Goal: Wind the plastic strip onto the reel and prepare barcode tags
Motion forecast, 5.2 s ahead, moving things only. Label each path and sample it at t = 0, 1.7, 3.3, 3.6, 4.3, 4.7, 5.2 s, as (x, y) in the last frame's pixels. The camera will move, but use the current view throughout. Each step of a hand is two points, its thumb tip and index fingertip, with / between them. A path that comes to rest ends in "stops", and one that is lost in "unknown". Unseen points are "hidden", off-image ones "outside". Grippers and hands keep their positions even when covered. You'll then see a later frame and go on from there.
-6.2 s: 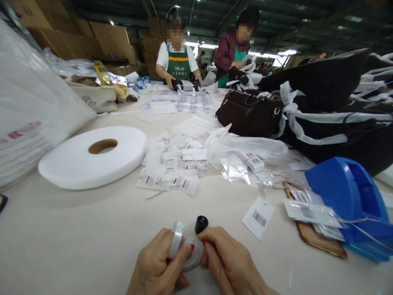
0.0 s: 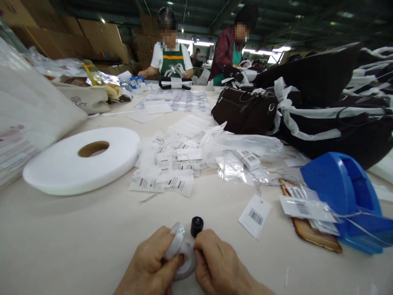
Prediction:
clear tape roll: (184, 261) (184, 266) (184, 265) (182, 273) (182, 269) (182, 266) (184, 273)
right hand: (202, 252)/(194, 260) (200, 253)/(194, 259) (199, 252)/(195, 259) (200, 258)/(193, 266) (196, 252)/(194, 261) (194, 250)/(192, 261) (201, 258)/(196, 267)

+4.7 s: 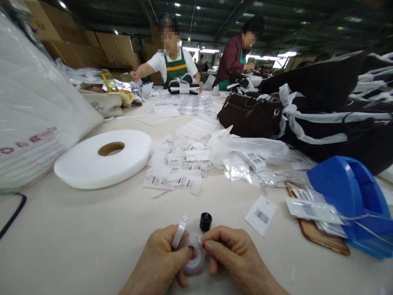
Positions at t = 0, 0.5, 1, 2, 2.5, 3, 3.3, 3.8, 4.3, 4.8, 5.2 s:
clear tape roll with green-dotted tab: (180, 233) (181, 236) (183, 239) (185, 241) (186, 241) (187, 241) (188, 241) (187, 242) (190, 243) (196, 248) (191, 242)
clear tape roll: (193, 255) (195, 261) (195, 262) (196, 263) (199, 264) (199, 264) (196, 266) (197, 270) (202, 262) (204, 271) (202, 268)
left hand: (192, 247)/(191, 252) (198, 253)/(194, 259) (197, 256)/(193, 261) (194, 256)/(192, 260) unknown
right hand: (205, 241)/(202, 251) (210, 249)/(206, 257) (209, 248)/(206, 256) (211, 256)/(205, 264) (209, 255)/(203, 259) (207, 249)/(205, 257) (206, 252)/(204, 257) (216, 244)/(212, 251) (220, 261)/(213, 260) (213, 265)/(214, 253) (207, 275)/(203, 272)

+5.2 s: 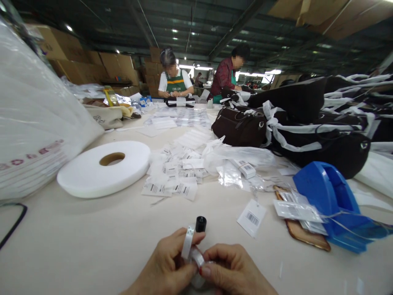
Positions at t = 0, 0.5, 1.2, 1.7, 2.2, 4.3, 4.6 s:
clear tape roll with green-dotted tab: (188, 243) (192, 234) (188, 265) (188, 275) (191, 276) hidden (171, 224)
clear tape roll: (198, 265) (203, 255) (209, 239) (197, 266) (198, 267) hidden (178, 223)
left hand: (198, 265)/(208, 241) (189, 235)/(203, 228) (187, 276)/(189, 257) (192, 283)/(195, 239) (193, 270)/(194, 247) unknown

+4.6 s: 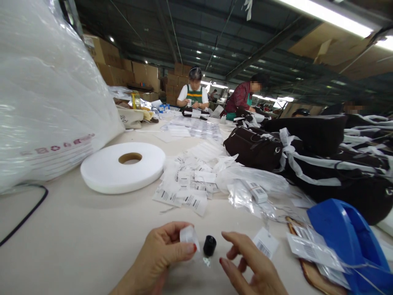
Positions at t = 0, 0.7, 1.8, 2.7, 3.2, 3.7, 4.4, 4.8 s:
clear tape roll with green-dotted tab: (186, 238) (192, 252) (196, 257) (198, 260) (196, 278) (203, 284) (212, 290) (211, 286)
clear tape roll: (193, 239) (198, 251) (202, 257) (204, 261) (196, 271) (203, 276) (212, 284) (209, 288)
black plastic reel core: (209, 245) (214, 246) (210, 260) (210, 266) (192, 269) (202, 274) (211, 283) (208, 290)
left hand: (199, 246)/(194, 231) (200, 260)/(199, 240) (205, 277)/(206, 246) unknown
right hand: (225, 260)/(221, 236) (216, 261)/(214, 238) (216, 285)/(214, 249) (215, 276)/(208, 260) (218, 256)/(215, 249) (216, 260)/(208, 250) (215, 264)/(205, 234) (212, 267)/(205, 238)

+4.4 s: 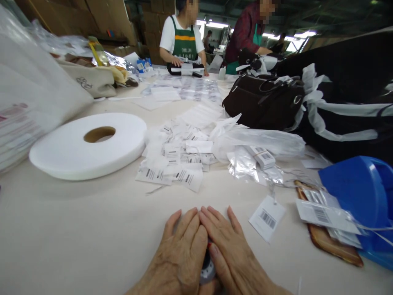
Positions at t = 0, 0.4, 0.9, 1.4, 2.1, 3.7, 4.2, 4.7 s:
clear tape roll with green-dotted tab: (207, 275) (205, 270) (203, 264) (197, 271) (203, 275) hidden hidden hidden
clear tape roll: (207, 268) (205, 268) (203, 257) (197, 263) (203, 266) hidden hidden hidden
black plastic reel core: (206, 262) (204, 265) (202, 255) (197, 258) (203, 262) hidden hidden (204, 267)
left hand: (210, 265)/(209, 226) (191, 248)/(204, 231) (212, 262)/(203, 227) (188, 228)/(196, 221) (189, 235)/(199, 216) unknown
right hand: (211, 245)/(198, 215) (208, 246)/(198, 217) (212, 246)/(202, 223) (210, 254)/(197, 243) (211, 248)/(200, 243) unknown

